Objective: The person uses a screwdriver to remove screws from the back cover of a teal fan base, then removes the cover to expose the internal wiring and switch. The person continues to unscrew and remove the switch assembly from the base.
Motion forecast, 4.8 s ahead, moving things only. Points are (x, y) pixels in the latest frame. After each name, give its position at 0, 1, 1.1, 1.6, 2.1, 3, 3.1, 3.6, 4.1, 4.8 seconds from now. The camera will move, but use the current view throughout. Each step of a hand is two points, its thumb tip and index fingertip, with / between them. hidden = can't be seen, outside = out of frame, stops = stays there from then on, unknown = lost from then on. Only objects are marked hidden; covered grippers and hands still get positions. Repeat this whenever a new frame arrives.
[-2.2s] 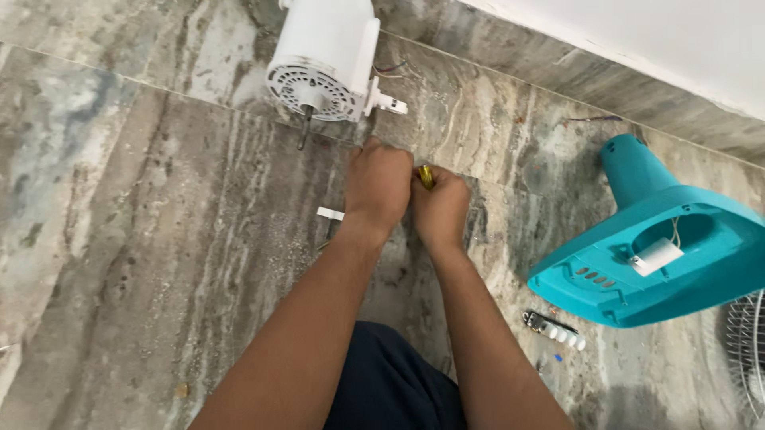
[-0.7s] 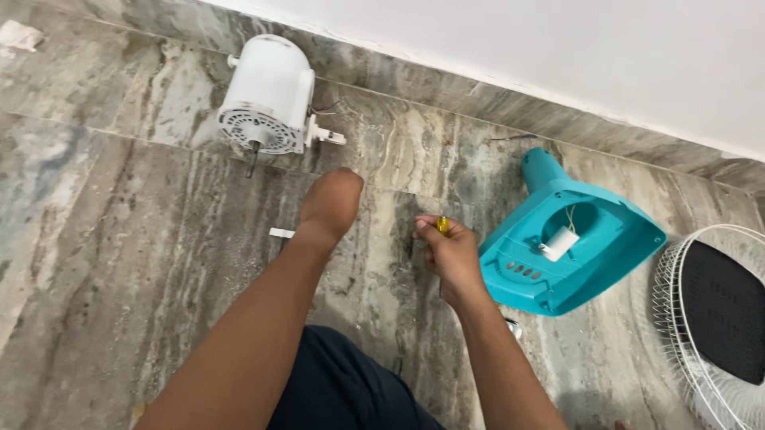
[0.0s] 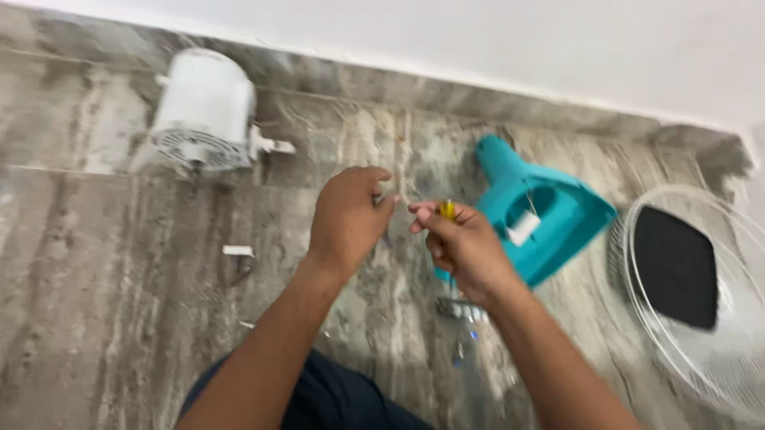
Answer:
yellow-handled screwdriver: (447, 210) (535, 311) (528, 306) (559, 282) (550, 270) (533, 290) (535, 288) (548, 281) (550, 284) (545, 286)
switch assembly with four white buttons: (461, 311) (463, 321) (466, 315) (492, 292) (491, 270) (489, 280) (492, 279) (503, 274) (504, 280) (503, 281)
left hand: (393, 198)/(384, 176) (443, 329)/(449, 318) (452, 327)/(450, 317) (468, 284)/(474, 288) (480, 275)/(481, 258) (490, 298)/(495, 261) (483, 301)/(490, 263) (498, 300)/(495, 256) (501, 305)/(499, 266) (497, 306)/(496, 267)
right hand: (426, 213)/(417, 211) (518, 328)/(517, 305) (513, 325)/(512, 300) (530, 292)/(523, 281) (524, 274)/(521, 271) (504, 308)/(504, 265) (507, 304)/(507, 263) (517, 300)/(520, 266) (519, 305)/(523, 272) (518, 302)/(517, 268)

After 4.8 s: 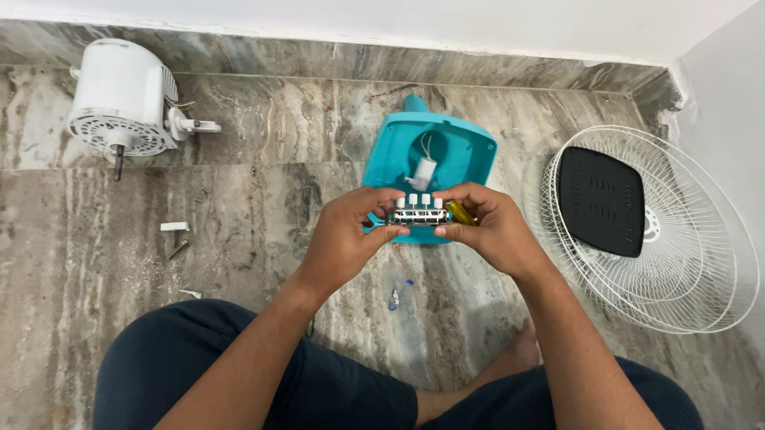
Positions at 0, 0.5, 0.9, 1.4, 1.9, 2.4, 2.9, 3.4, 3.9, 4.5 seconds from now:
yellow-handled screwdriver: (460, 214) (459, 216) (458, 222) (459, 227) (454, 229) (464, 213) (470, 213) (474, 218) (473, 223) (470, 213)
switch assembly with four white buttons: (418, 213) (420, 215) (419, 222) (421, 232) (417, 229) (427, 214) (432, 214) (437, 220) (436, 226) (433, 216)
left hand: (407, 233)/(403, 197) (406, 238)/(401, 198) (409, 247)/(406, 200) (413, 255)/(416, 223) (412, 251)/(411, 216) (434, 336)/(426, 288) (426, 366)/(421, 329) (427, 376)/(419, 345) (424, 365)/(415, 342) (399, 266)/(385, 238)
right hand: (438, 233)/(433, 200) (438, 236)/(435, 204) (435, 242)/(431, 205) (429, 253)/(428, 221) (426, 248)/(420, 216) (431, 234)/(432, 204) (436, 234)/(439, 203) (443, 238)/(444, 206) (441, 244)/(440, 214) (435, 235)/(437, 205)

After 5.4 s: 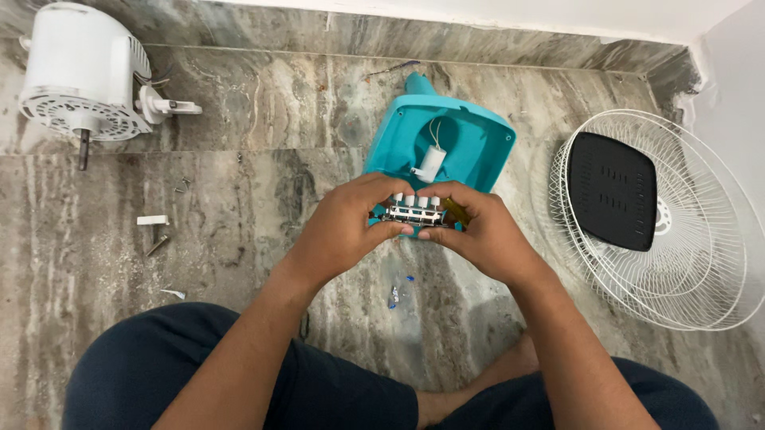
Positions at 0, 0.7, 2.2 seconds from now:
left hand: (412, 230)/(411, 196) (405, 225)/(399, 189) (401, 219)/(397, 178)
right hand: (422, 236)/(419, 197) (435, 226)/(432, 187) (430, 227)/(430, 184)

